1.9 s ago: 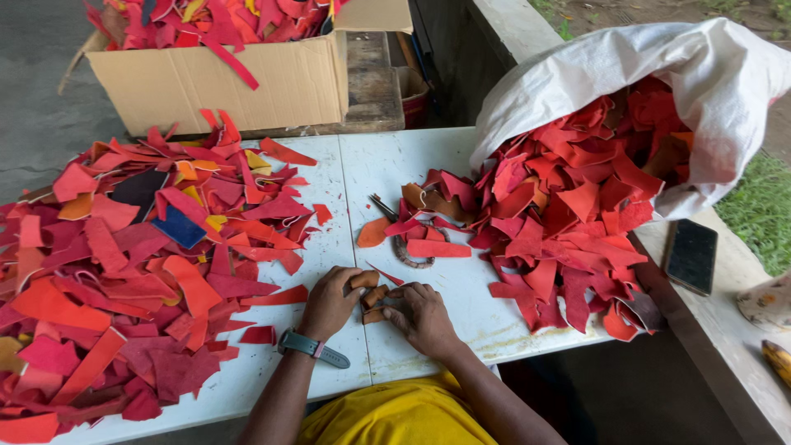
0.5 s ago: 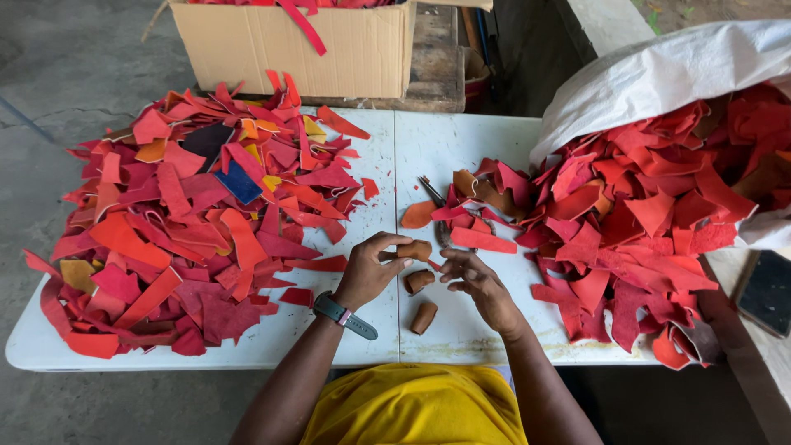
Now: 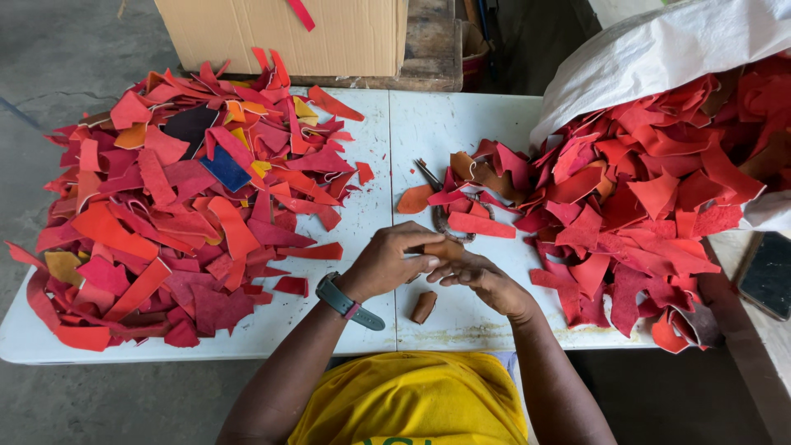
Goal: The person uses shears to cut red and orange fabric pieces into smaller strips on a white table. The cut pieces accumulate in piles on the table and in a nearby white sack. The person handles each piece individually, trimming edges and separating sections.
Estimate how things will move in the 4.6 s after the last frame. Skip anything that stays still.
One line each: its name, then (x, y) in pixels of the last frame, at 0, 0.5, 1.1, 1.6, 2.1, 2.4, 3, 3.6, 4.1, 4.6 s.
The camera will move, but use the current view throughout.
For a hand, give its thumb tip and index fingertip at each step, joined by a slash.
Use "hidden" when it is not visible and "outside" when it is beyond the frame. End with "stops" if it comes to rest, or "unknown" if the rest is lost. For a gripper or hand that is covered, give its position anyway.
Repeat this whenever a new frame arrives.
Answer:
brown leather finger sleeve: (442, 250) (454, 255) (471, 245) (471, 239) (466, 237) (476, 244) hidden hidden hidden hidden
brown leather finger sleeve: (417, 267) (417, 267) (417, 267) (417, 267) (417, 267) (416, 258) (413, 241) (431, 235) (461, 244) hidden
left hand: (434, 263)/(442, 236) (445, 262)/(455, 241) (456, 251)/(457, 231) (453, 242)/(449, 232) (446, 245)/(442, 206) (464, 255)/(471, 236) (418, 248)/(419, 228) (434, 237)/(432, 216) (452, 257)/(458, 233) (445, 296)/(426, 242)
right hand: (461, 275)/(433, 259) (459, 283)/(433, 274) (485, 243)/(458, 238) (500, 239)/(449, 223) (497, 250)/(456, 230) (497, 248)/(451, 239) (536, 253)/(486, 212) (537, 256)/(482, 207) (535, 256)/(463, 214) (532, 235)/(481, 216)

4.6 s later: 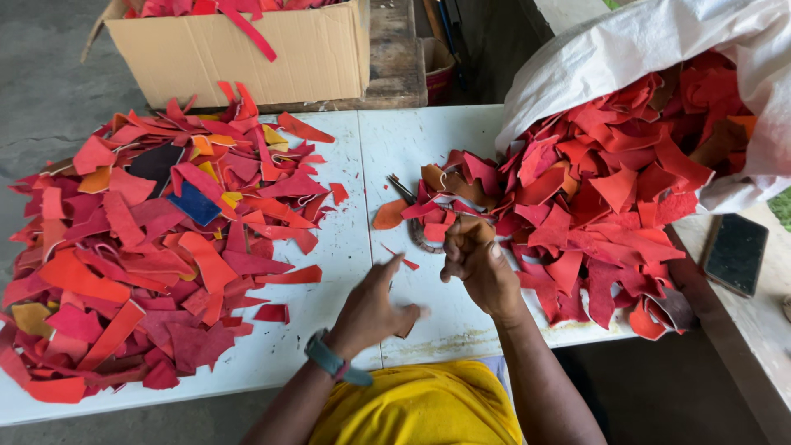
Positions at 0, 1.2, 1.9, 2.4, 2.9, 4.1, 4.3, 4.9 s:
metal shears with wrapped handles: (409, 200) (409, 200) (409, 200) (409, 200) (409, 200) (424, 200) (421, 202) (424, 225)
brown leather finger sleeve: (405, 324) (408, 254) (416, 264) hidden hidden hidden hidden hidden
orange leaf-shaped fabric piece: (389, 215) (389, 215) (389, 215) (389, 215) (389, 215) (389, 215) (380, 213) (398, 201)
left hand: (423, 308)/(401, 256) (410, 270)/(413, 253) (426, 281)/(430, 265) (414, 245)/(457, 252) (437, 244)/(448, 260) (408, 260)/(402, 257) (389, 228)/(383, 223) (423, 207)/(435, 219)
right hand: (498, 242)/(451, 226) (498, 285)/(458, 212) (504, 284)/(433, 220) (465, 271)/(425, 290) (451, 263)/(426, 281) (446, 235)/(447, 231) (434, 225)/(440, 225) (431, 268)/(422, 249)

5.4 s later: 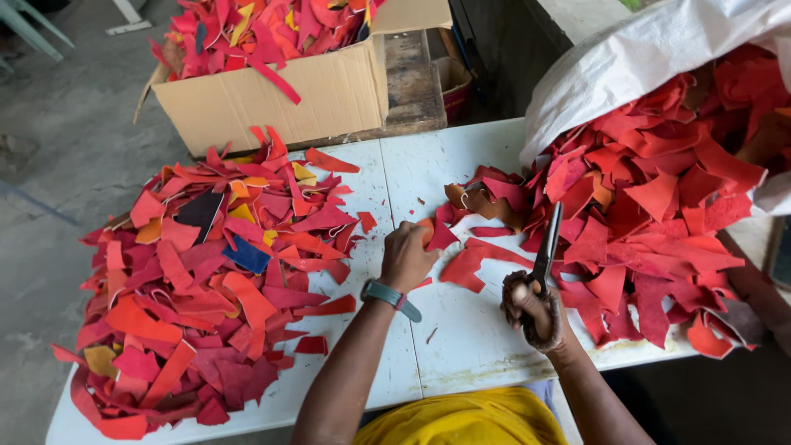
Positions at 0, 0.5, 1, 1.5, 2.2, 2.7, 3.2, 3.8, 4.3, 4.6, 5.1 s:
metal shears with wrapped handles: (541, 266) (538, 273) (494, 254) (443, 332) (450, 300) (454, 298) (457, 287) (515, 290) (512, 291) (509, 290) (504, 292)
orange leaf-shaped fabric piece: (425, 227) (427, 235) (417, 247) (409, 257) stops
tapered crimson fabric piece: (441, 234) (448, 236) (419, 243) (379, 220) (395, 244) (396, 245) (400, 242) (255, 194) hidden hidden hidden
small red fabric scrap: (366, 221) (366, 221) (366, 221) (366, 221) (366, 221) (366, 221) (366, 221) (366, 221) (366, 221) (389, 260) (429, 327)
left hand: (439, 252)/(424, 231) (434, 258)/(426, 252) (418, 225)/(402, 219) (401, 212)/(392, 182) (429, 252)/(420, 215) (435, 252)/(423, 215) (437, 251)/(426, 215) (275, 222)/(273, 203) (347, 256)/(356, 242) (361, 242)/(364, 220) (425, 331)/(429, 320)
right hand: (509, 292)/(516, 304) (501, 284)/(503, 294) (452, 273)/(459, 270) (443, 346)/(438, 355) (442, 324)/(441, 313) (447, 320)/(450, 318) (451, 312)/(457, 327) (494, 298)/(494, 316) (491, 298)/(492, 317) (489, 299)/(488, 315) (484, 301)/(483, 316)

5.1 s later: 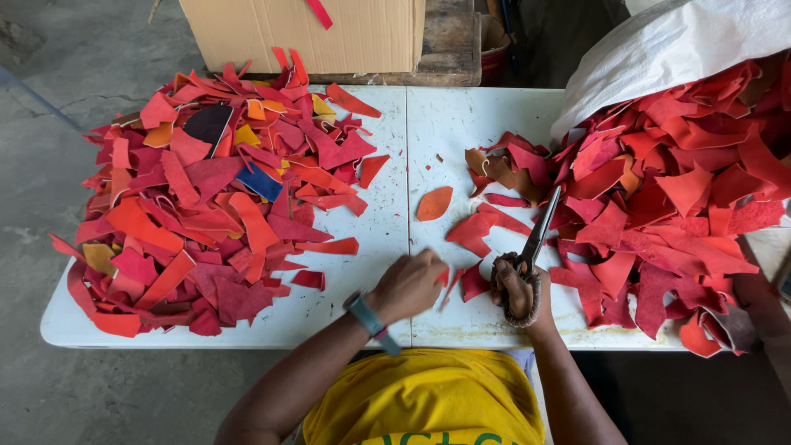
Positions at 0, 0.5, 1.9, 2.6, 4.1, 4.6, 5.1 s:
metal shears with wrapped handles: (529, 253) (538, 256) (476, 252) (498, 248) (565, 248) (540, 252) (469, 268)
orange leaf-shaped fabric piece: (434, 204) hidden (466, 182) (485, 227) (356, 163) stops
small crimson fabric offcut: (475, 283) (475, 283) hidden hidden (479, 279) (444, 222) (449, 210)
left hand: (434, 282)/(440, 273) (438, 213)/(440, 209) (466, 207)/(468, 168) (482, 250)/(491, 212) (480, 287)/(471, 270) (446, 231)/(448, 215) (449, 217)/(455, 182)
right hand: (501, 262)/(496, 276) (507, 267)/(503, 282) (458, 268)/(458, 285) (473, 267)/(464, 271) (540, 250)/(532, 269) (516, 266)/(508, 280) (453, 287)/(449, 277)

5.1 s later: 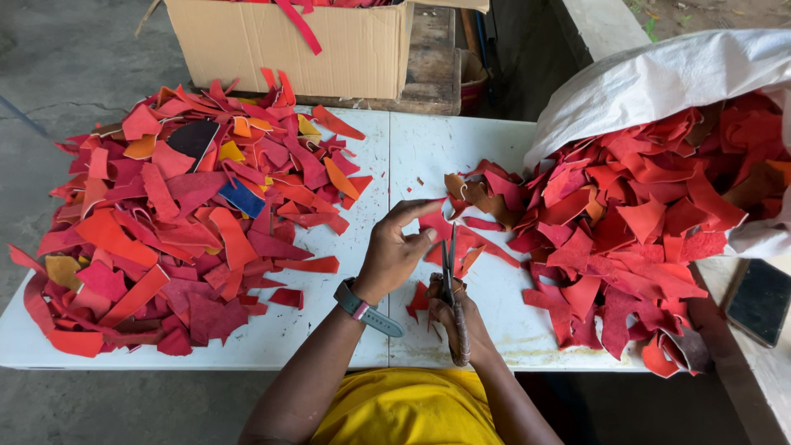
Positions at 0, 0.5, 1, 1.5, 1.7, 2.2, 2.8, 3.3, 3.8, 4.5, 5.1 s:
metal shears with wrapped handles: (449, 284) (453, 281) (459, 282) (541, 273) (537, 274) (532, 274) (518, 241) (502, 243) (521, 237) (477, 258) (493, 247)
jagged red-orange fabric piece: (467, 242) (467, 242) (467, 242) (467, 242) (467, 242) (471, 229) (477, 258) (458, 249) (455, 231) (432, 243) (445, 234)
small crimson fabric offcut: (435, 226) (443, 236) (450, 250) hidden hidden hidden hidden hidden hidden hidden hidden
left hand: (433, 233)/(440, 201) (445, 245)/(450, 212) (453, 262)/(459, 228) (372, 232)/(351, 193) (432, 298)/(427, 279) (447, 237)/(439, 230) (443, 262)/(448, 254) (435, 246)/(444, 245) (434, 248)/(434, 238) (421, 256)/(421, 199) (427, 253)/(437, 196)
right hand: (434, 302)/(430, 293) (437, 296)/(439, 310) (442, 292)/(442, 309) (517, 278)/(509, 294) (514, 277)/(508, 296) (505, 277)/(501, 297) (476, 260)/(475, 248) (462, 270)/(466, 253) (477, 262)/(474, 237) (438, 290)/(445, 283) (453, 274)/(454, 266)

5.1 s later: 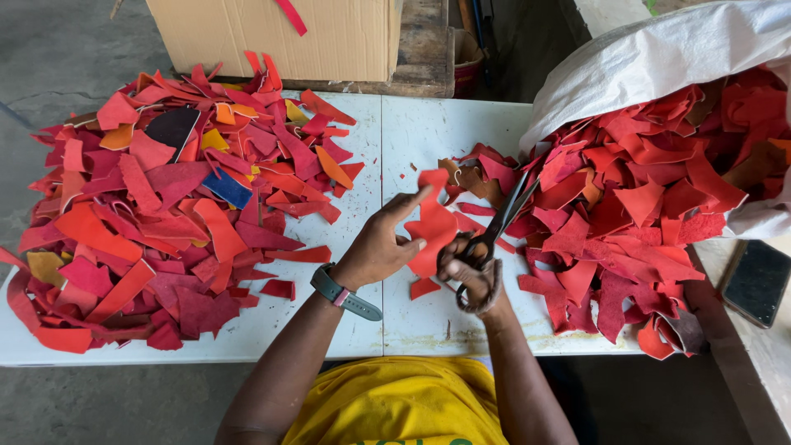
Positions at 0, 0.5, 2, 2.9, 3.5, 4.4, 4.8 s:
metal shears with wrapped handles: (491, 235) (518, 211) (453, 267) (453, 260) (477, 267) (501, 262) (501, 237)
jagged red-orange fabric piece: (431, 225) (455, 234) (441, 220) (415, 235) (364, 203) (371, 187) (371, 187)
angular red-orange fabric offcut: hidden hidden hidden (469, 233) (469, 233) (445, 270) (438, 242)
left hand: (422, 242)/(431, 184) (437, 256)/(443, 217) (438, 233)/(443, 195) (407, 250)/(438, 220) (360, 211)/(382, 186) (446, 249)/(441, 246) (421, 222)/(423, 222)
right hand: (450, 263)/(451, 255) (476, 228)/(468, 217) (432, 275)/(433, 286) (445, 285)/(440, 283) (461, 283)/(467, 303) (463, 274)/(466, 284) (453, 255)/(465, 255)

